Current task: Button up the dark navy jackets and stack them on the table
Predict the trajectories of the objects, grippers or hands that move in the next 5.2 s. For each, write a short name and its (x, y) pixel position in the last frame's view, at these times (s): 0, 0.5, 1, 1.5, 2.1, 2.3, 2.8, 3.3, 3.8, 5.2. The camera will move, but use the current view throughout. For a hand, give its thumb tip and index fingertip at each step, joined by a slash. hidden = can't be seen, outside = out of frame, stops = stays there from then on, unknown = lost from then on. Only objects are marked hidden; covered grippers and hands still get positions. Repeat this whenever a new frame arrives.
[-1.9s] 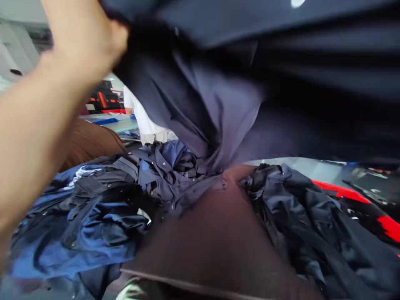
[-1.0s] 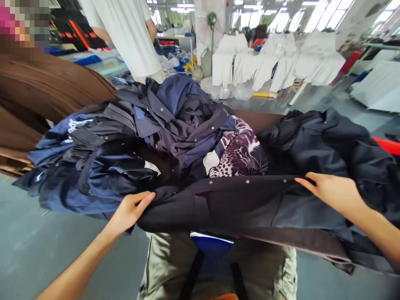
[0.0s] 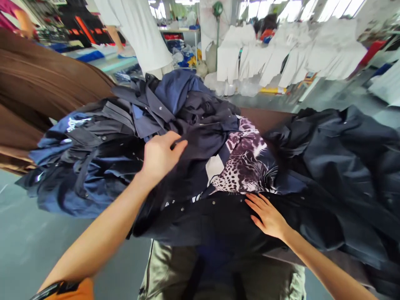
dark navy jacket with leopard-print lining: (217, 193) (224, 194) (226, 192) (219, 192) (222, 196) (223, 196) (222, 196) (221, 195) (223, 195) (222, 198)
left hand: (186, 150)/(182, 149) (187, 195)/(191, 192) (180, 180)/(182, 178) (180, 186)/(183, 185) (180, 193)/(183, 189) (184, 201)/(187, 197) (178, 191)/(181, 187) (174, 204)/(180, 201) (175, 207)/(180, 200) (173, 211)/(179, 204)
right hand: (253, 215)/(245, 202) (272, 215)/(267, 202) (279, 197)/(275, 193) (186, 221)/(179, 211) (192, 229)/(189, 224) (188, 223)/(184, 220) (190, 223)/(181, 211) (190, 222)/(181, 208) (189, 221)/(181, 210) (183, 222)/(178, 202)

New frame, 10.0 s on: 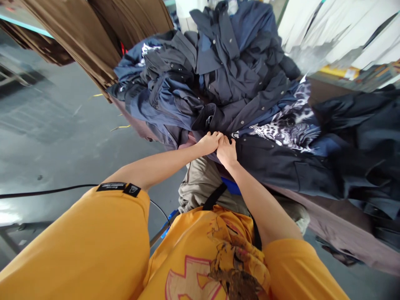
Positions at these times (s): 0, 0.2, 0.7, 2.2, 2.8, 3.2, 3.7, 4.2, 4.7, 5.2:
left hand: (218, 143)/(223, 138) (218, 142)/(222, 138) (219, 142)/(223, 137) (243, 130)/(244, 131) (243, 136)/(246, 135) (245, 133)/(247, 132) (244, 132)/(245, 130) (245, 129)/(244, 130) (243, 139)/(244, 140) (242, 139)/(243, 140)
right hand: (221, 144)/(219, 134) (221, 143)/(220, 134) (221, 144)/(219, 134) (269, 139)/(265, 136) (261, 149)/(252, 148) (259, 148)/(256, 144) (268, 140)/(265, 137) (248, 156)/(246, 144) (245, 153)/(245, 143) (251, 144)/(250, 137)

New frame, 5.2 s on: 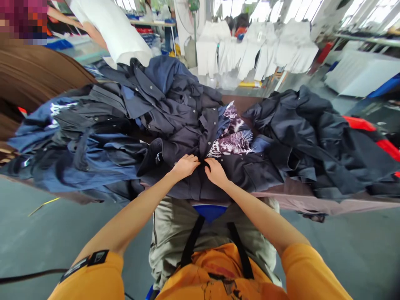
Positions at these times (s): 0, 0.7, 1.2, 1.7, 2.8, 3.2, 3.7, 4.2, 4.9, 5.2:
left hand: (197, 166)/(199, 166) (196, 173)/(199, 166) stops
right hand: (206, 168)/(203, 161) (202, 176)/(199, 165) (199, 174)/(199, 165) (199, 175)/(198, 166) (201, 176)/(199, 167) (201, 176)/(199, 168) (201, 173)/(200, 165) stops

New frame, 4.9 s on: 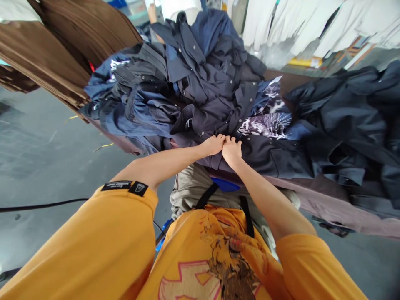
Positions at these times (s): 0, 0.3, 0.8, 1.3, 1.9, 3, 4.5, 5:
left hand: (223, 145)/(226, 141) (223, 144)/(224, 142) (222, 143)/(227, 141) (221, 144)/(226, 142) (223, 145)/(227, 140) (223, 144)/(226, 141) (222, 143)/(226, 139) (209, 137)/(213, 130)

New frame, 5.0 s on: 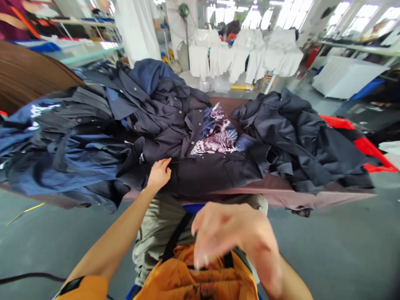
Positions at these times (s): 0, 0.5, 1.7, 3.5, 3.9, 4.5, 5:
dark navy jacket with leopard-print lining: (195, 157) (182, 161) (189, 170) (187, 163) (192, 160) (196, 155) (188, 151)
left hand: (168, 167)/(171, 159) (137, 173)/(142, 166) (201, 181)/(207, 175) (188, 142)/(185, 144) unknown

